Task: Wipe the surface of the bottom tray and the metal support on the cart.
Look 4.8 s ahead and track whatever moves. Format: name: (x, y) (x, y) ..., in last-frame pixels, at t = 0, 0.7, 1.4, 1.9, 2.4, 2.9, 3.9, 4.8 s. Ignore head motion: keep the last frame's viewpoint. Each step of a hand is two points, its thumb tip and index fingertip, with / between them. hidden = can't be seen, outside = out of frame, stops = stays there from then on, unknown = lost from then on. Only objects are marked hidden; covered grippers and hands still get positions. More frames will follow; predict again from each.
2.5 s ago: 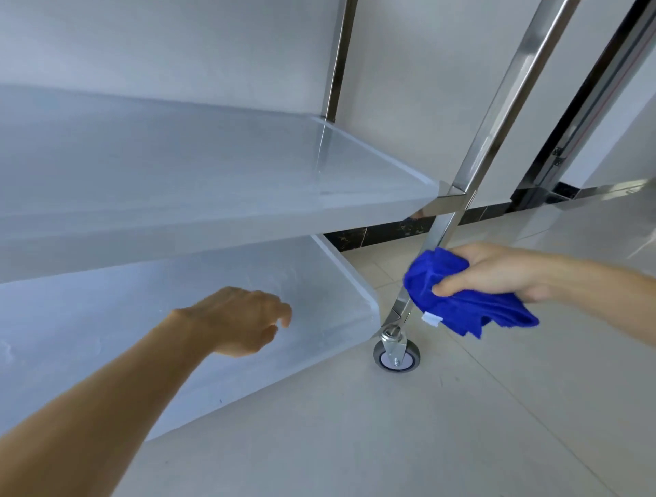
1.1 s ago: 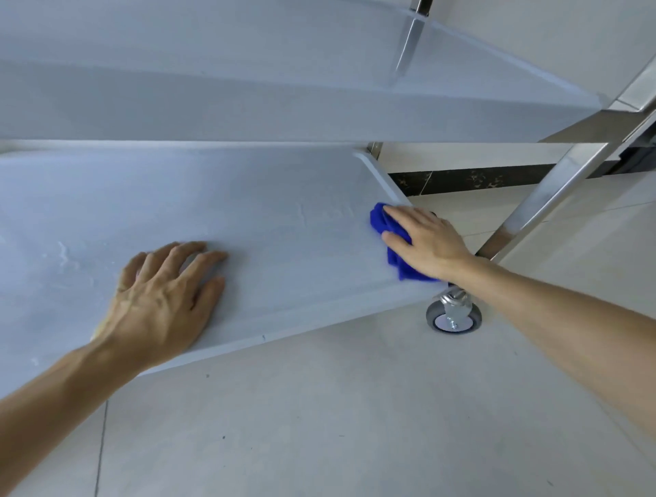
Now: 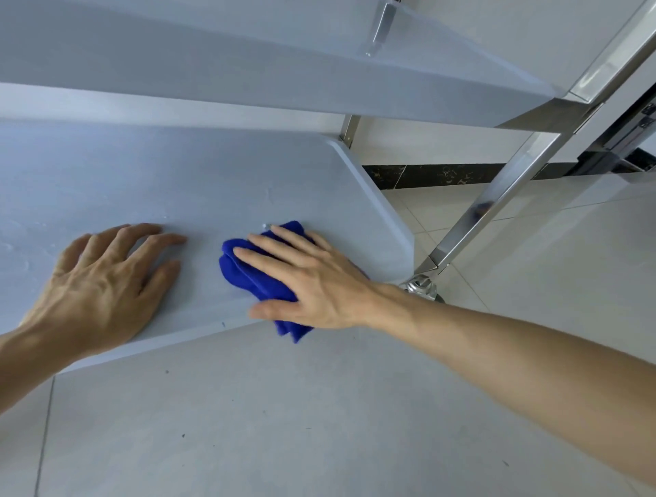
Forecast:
blue cleaning cloth: (272, 277) (300, 272) (334, 192) (327, 216) (239, 203) (325, 180) (276, 142) (229, 159)
left hand: (170, 261)/(184, 238) (172, 259)/(177, 239) (168, 261)/(177, 240) (169, 262)/(178, 242) (170, 259)/(180, 239) (172, 260)/(181, 242) (214, 227)/(201, 201) (211, 225)/(200, 201)
right hand: (255, 311)/(243, 250) (273, 328)/(268, 255) (307, 173)/(328, 164) (319, 212)/(314, 187) (229, 210)/(221, 179) (312, 176)/(316, 161) (268, 142)/(274, 138) (220, 157)/(213, 145)

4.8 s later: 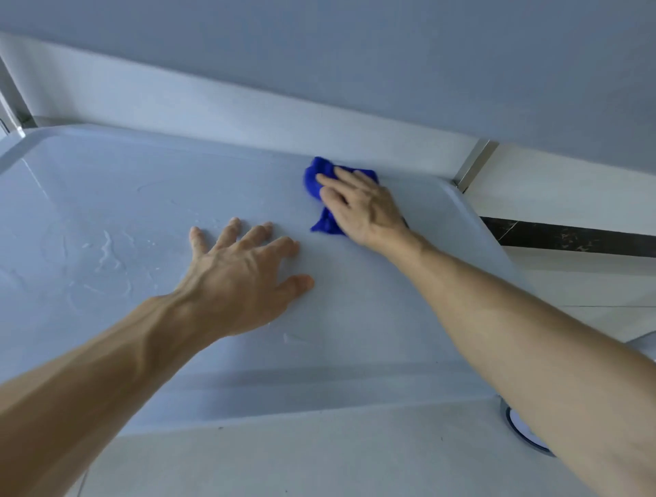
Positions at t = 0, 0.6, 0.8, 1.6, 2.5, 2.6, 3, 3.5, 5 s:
blue cleaning cloth: (336, 195) (342, 290) (334, 288) (285, 365) (257, 359) (180, 359) outside outside (231, 262)
left hand: (312, 275)/(299, 240) (329, 242)/(318, 217) (390, 262)/(370, 226) (337, 455)/(327, 338) (274, 439)/(288, 338) (185, 450)/(209, 338) (45, 449)/(44, 329) outside (292, 272)/(269, 225)
right hand: (326, 191)/(320, 177) (401, 251)/(384, 233) (397, 277)/(375, 265) (370, 286)/(364, 263) (367, 280)/(363, 257) (366, 280)/(363, 257) (302, 279)/(308, 255) (283, 288)/(294, 264) (374, 273)/(365, 249)

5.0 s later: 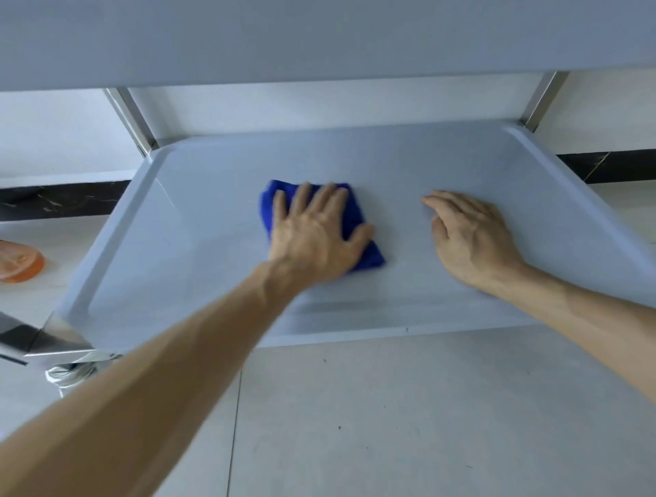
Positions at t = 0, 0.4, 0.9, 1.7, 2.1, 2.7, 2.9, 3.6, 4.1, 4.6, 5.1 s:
blue cleaning cloth: (318, 225) (253, 202) (362, 193) (364, 164) (243, 161) (264, 190) (261, 170) (260, 232) (143, 225) (171, 331) outside
left hand: (368, 227)/(343, 192) (286, 198)/(270, 176) (406, 196)/(386, 167) (403, 164)/(385, 146) (272, 150)/(255, 136) (307, 186)/(288, 162) (291, 164)/(281, 144) (305, 236)/(292, 198) (163, 216)/(137, 194) (222, 379)/(213, 303) outside
right hand: (442, 221)/(431, 202) (440, 218)/(428, 202) (438, 218)/(425, 201) (437, 220)/(425, 202) (440, 216)/(424, 202) (339, 212)/(343, 189) (332, 214)/(343, 187) (327, 212)/(343, 190) (331, 212)/(343, 191) (331, 212)/(342, 191) (181, 308)/(191, 262)

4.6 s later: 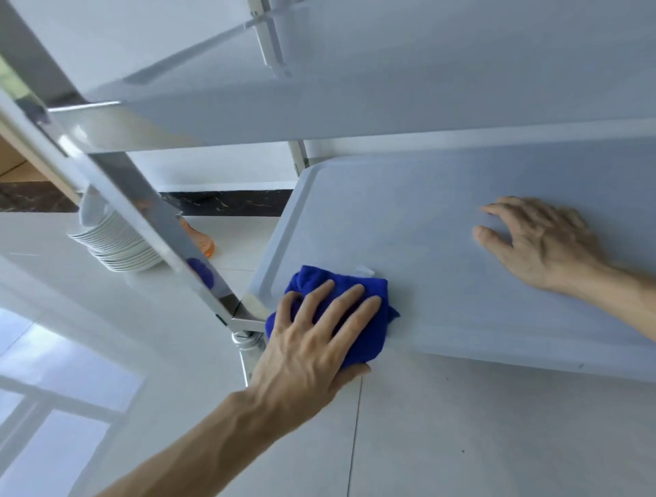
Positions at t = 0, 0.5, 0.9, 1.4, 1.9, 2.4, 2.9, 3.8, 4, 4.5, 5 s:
blue cleaning cloth: (334, 316) (204, 351) (65, 185) (192, 264) (125, 185) (217, 319) (269, 333) (264, 299) (254, 306) (295, 312) (417, 328)
left hand: (372, 367)/(369, 298) (190, 330)/(202, 292) (65, 137)/outside (225, 249)/(152, 223) (148, 147)/(56, 124) (242, 290)/(194, 270) (292, 273)/(267, 268) (174, 250)/(154, 237) (182, 241)/(160, 224) (219, 275)/(214, 255) (335, 273)/(351, 254)
right hand: (480, 230)/(487, 209) (351, 297)/(350, 261) (337, 316)/(330, 281) (340, 312)/(330, 275) (340, 310)/(330, 274) (339, 311)/(331, 278) (283, 341)/(287, 248) (203, 328)/(248, 317) (226, 352)/(237, 278) (297, 351)/(274, 282) (419, 366)/(404, 286)

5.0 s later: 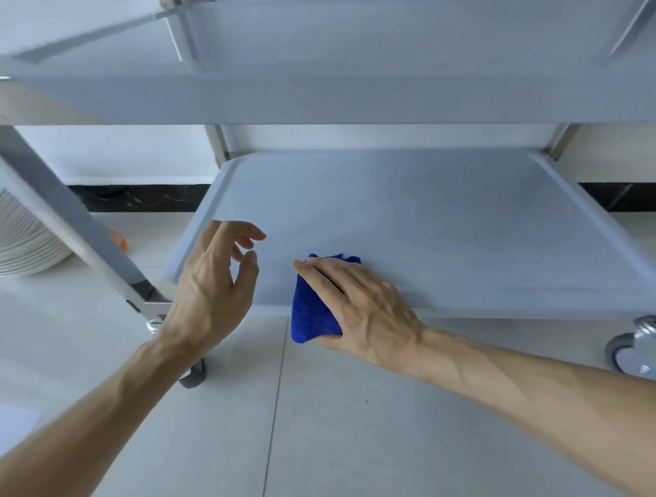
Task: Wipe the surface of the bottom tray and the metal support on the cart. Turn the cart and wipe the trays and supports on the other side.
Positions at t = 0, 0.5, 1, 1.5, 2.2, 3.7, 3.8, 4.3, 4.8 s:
blue cleaning cloth: (320, 297) (460, 301) (600, 306) outside outside outside outside outside outside
three-tier steel cart: (369, 118) (369, 118) (369, 118) (369, 118) (369, 118) (369, 118) (369, 118) (429, 85) (373, 105)
left hand: (245, 253)/(258, 235) (388, 269)/(401, 257) (513, 305)/(529, 277) (605, 279)/(603, 258) outside outside outside unknown
right hand: (323, 329)/(308, 262) (461, 335)/(444, 271) (601, 337)/(576, 272) outside outside outside outside outside outside

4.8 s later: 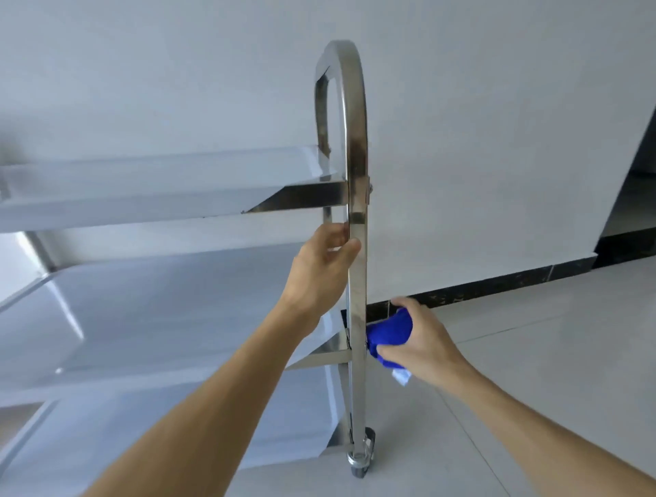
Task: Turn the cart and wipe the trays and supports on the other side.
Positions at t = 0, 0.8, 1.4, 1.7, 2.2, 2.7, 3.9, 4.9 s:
blue cleaning cloth: (390, 336) (283, 326) (158, 367) (19, 452) outside outside outside outside
three-tier steel cart: (184, 307) (115, 356) (51, 442) outside outside outside outside outside
left hand: (354, 238)/(353, 230) (194, 394)/(226, 364) unknown
right hand: (381, 348)/(391, 299) (272, 345)/(274, 293) (140, 393)/(147, 333) outside/(21, 416) outside outside outside outside

